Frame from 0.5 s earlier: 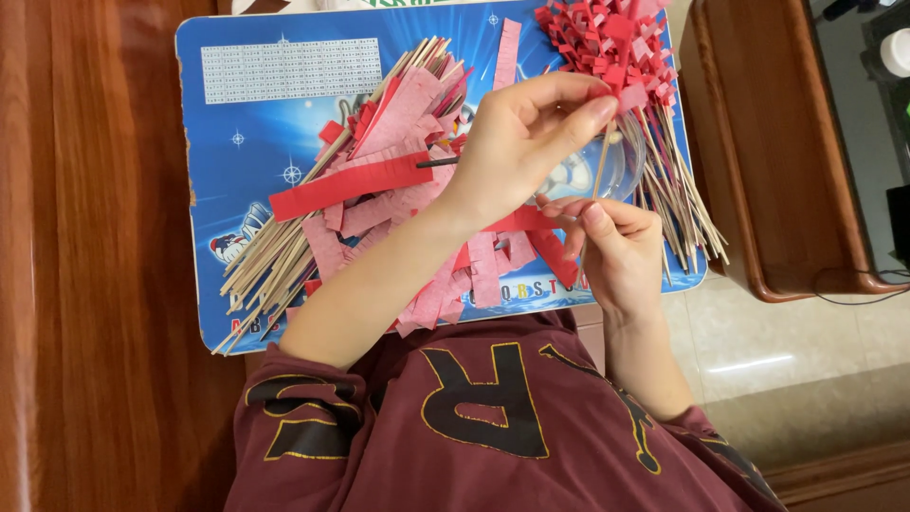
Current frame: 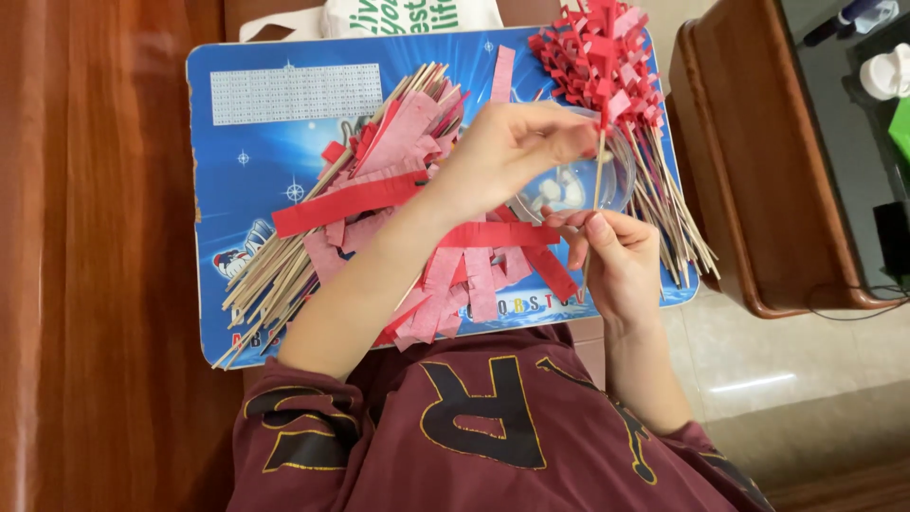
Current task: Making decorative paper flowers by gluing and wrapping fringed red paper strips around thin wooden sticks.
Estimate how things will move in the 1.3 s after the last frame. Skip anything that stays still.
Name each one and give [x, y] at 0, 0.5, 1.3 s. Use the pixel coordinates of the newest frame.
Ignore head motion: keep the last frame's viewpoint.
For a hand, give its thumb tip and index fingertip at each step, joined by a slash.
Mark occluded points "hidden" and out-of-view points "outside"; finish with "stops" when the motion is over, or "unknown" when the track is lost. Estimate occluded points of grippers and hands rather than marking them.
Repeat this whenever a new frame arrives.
wooden stick with red paper flower: [601, 146] [600, 148] [676, 130]
left hand: [581, 137]/[596, 132] [592, 178]/[599, 170] [539, 108]/[557, 99]
right hand: [597, 218]/[567, 224] [591, 223]/[560, 223] [695, 181]/[700, 177]

